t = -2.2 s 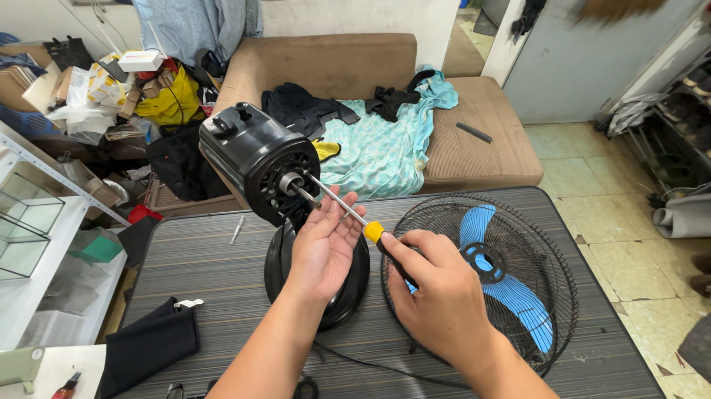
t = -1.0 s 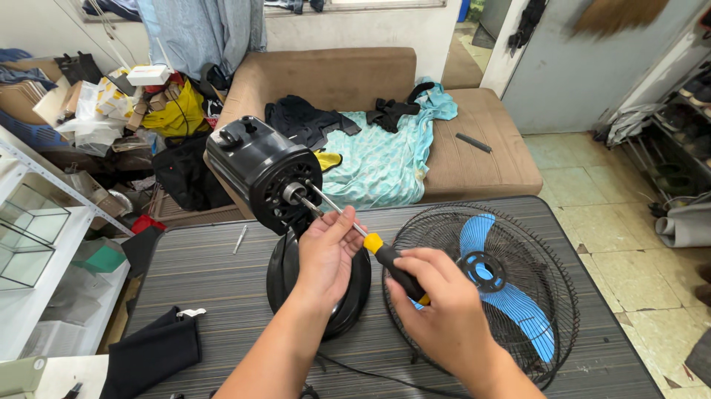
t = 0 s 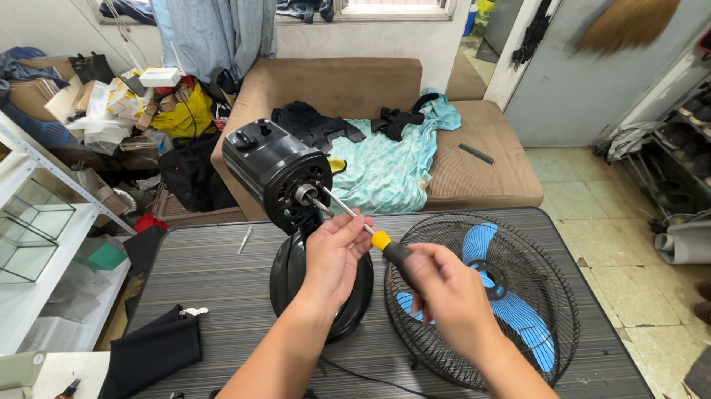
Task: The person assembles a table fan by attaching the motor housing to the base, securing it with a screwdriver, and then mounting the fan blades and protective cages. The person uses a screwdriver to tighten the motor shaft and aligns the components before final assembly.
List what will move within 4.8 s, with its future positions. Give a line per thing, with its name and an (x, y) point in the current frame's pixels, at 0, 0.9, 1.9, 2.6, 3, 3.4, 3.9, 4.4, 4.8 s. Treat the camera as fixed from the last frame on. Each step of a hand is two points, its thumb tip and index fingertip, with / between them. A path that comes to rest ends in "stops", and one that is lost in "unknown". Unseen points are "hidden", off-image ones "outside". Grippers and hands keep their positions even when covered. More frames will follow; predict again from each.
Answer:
yellow and black screwdriver: (381, 239) (380, 241) (377, 236) (379, 235) (383, 236) (391, 239) (366, 363) (369, 378) (373, 378)
left hand: (357, 215)/(359, 213) (356, 218)/(358, 214) (359, 215)/(363, 215) (361, 245)/(368, 249) (297, 172)/(302, 152) (281, 176)/(281, 149) (290, 363)/(291, 352) (353, 385)/(349, 358) (358, 389)/(356, 364)
right hand: (412, 260)/(409, 244) (401, 279)/(417, 252) (424, 244)/(393, 261) (395, 269)/(402, 249) (401, 257)/(397, 252) (416, 266)/(408, 257) (378, 386)/(379, 364) outside/(380, 379) outside/(384, 375)

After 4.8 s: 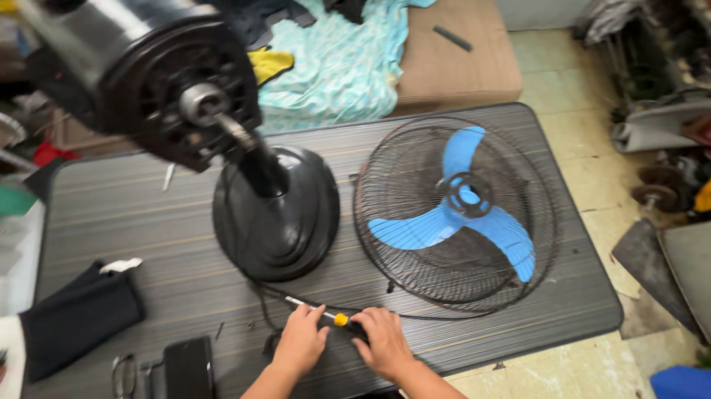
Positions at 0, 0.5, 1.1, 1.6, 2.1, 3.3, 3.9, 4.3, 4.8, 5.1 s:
yellow and black screwdriver: (341, 319) (327, 325) stops
black rear fan cage with ring hub: (469, 195) (469, 195) (481, 183) (710, 202) (305, 161) (207, 114) (206, 118) (212, 111) (206, 87) (205, 98)
left hand: (326, 329)/(323, 304) (359, 216)/(336, 201) (393, 206)/(368, 176) (392, 233)/(400, 197) outside outside outside (198, 221)/(198, 172) (238, 132)/(238, 97) (248, 138)/(248, 114)
right hand: (356, 341)/(353, 318) (567, 234)/(579, 237) (569, 210)/(558, 212) outside (526, 55)/(505, 63) outside outside outside outside (340, 203)/(340, 205)

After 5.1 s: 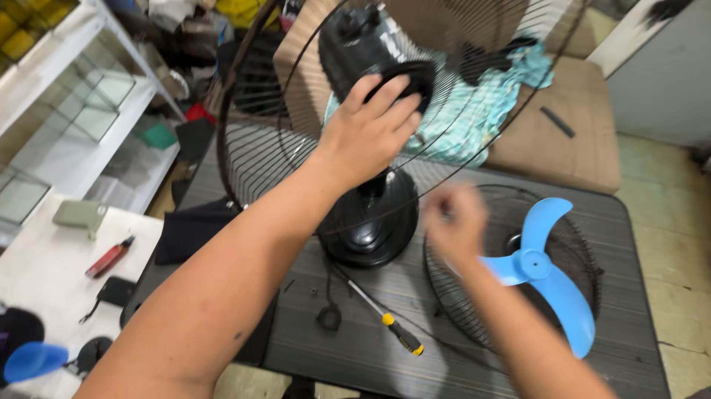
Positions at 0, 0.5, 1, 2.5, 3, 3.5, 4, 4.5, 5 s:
black plastic locking ring: (329, 318) (329, 316) (345, 285) (420, 119) (416, 110) (411, 109) stops
left hand: (405, 130)/(412, 113) (417, 125)/(430, 94) (394, 133)/(422, 85) (377, 143)/(391, 82) (382, 156)/(381, 89) (369, 160)/(381, 95) (368, 168)/(382, 104) (363, 172)/(376, 110) (375, 175)/(378, 110)
right hand: (435, 205)/(437, 205) (339, 335)/(330, 311) (341, 299)/(343, 269) (391, 110)/(427, 113) (401, 123)/(441, 101) (394, 118)/(419, 128) (402, 99)/(406, 129) (386, 119)/(423, 96) (420, 86)/(384, 130)

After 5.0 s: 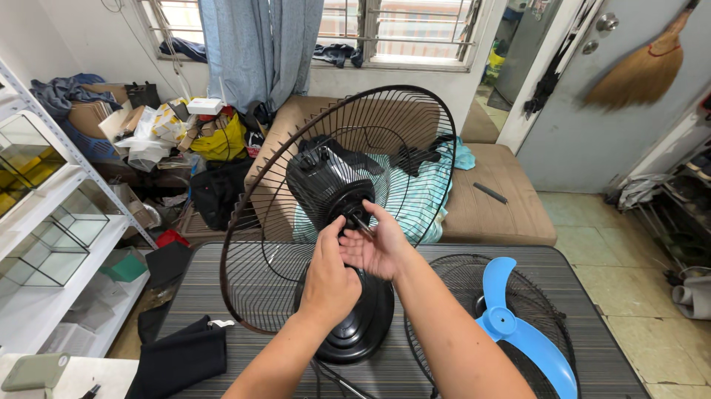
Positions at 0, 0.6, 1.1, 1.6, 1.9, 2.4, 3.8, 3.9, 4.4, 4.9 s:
left hand: (344, 267)/(338, 219) (341, 271)/(333, 223) (348, 274)/(341, 219) (352, 274)/(335, 228) (353, 270)/(334, 225) (357, 262)/(336, 214) (359, 260)/(344, 218) (360, 260)/(344, 215) (358, 266)/(363, 236) (346, 224)/(361, 217)
right hand: (366, 197)/(346, 232) (345, 213)/(366, 208) (368, 202)/(348, 231) (349, 208)/(370, 218) (357, 204)/(368, 222) (374, 207)/(358, 235) (373, 204)/(363, 229) (372, 207)/(359, 232) (350, 218)/(376, 219) (348, 214)/(371, 221)

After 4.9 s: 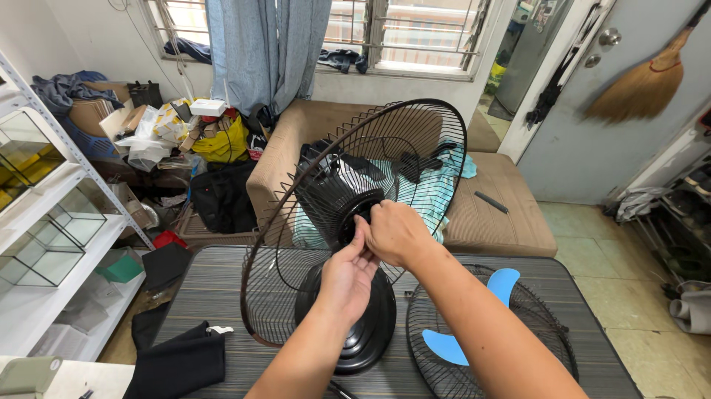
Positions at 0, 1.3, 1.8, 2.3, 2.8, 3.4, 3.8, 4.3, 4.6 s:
blue three-blade fan propeller: (494, 321) (494, 321) (494, 321) (494, 321) (494, 321) (527, 306) (548, 277) (424, 264) (416, 259)
left hand: (356, 229)/(370, 223) (353, 223)/(357, 239) (350, 221)/(354, 241) (353, 234)/(357, 245) (419, 335)/(416, 319) (483, 362)/(475, 335) (476, 319)/(485, 293) (401, 279)/(370, 238) (394, 270)/(378, 242)
right hand: (357, 219)/(380, 227) (363, 218)/(370, 224) (359, 215)/(374, 229) (366, 220)/(386, 234) (514, 305)/(517, 303) (491, 329)/(514, 316) (474, 308)/(508, 279) (397, 283)/(416, 236) (395, 275)/(408, 232)

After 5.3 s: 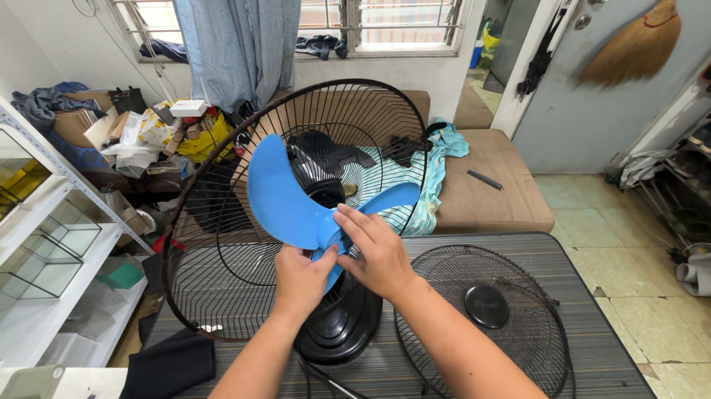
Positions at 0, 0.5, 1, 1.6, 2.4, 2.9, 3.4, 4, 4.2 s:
black rear fan cage with ring hub: (306, 208) (306, 208) (306, 208) (319, 211) (309, 211) (299, 212) stops
blue three-blade fan propeller: (333, 231) (337, 231) (337, 226) (328, 232) (327, 229) (317, 222) stops
small metal nut: hidden hidden hidden outside hidden hidden outside (333, 328) (334, 291)
left hand: (335, 245)/(329, 236) (333, 244)/(325, 230) (309, 250)/(288, 224) (270, 136)/(277, 117) (273, 122)/(271, 110) (337, 304)/(337, 295) outside (330, 340)/(328, 327) (336, 298)/(336, 282)
right hand: (341, 259)/(338, 212) (335, 252)/(340, 208) (335, 251)/(357, 217) (329, 255)/(347, 220) (340, 239)/(348, 231) (345, 245)/(352, 240) (318, 388)/(317, 383) (338, 337)/(336, 325) (344, 293)/(342, 285)

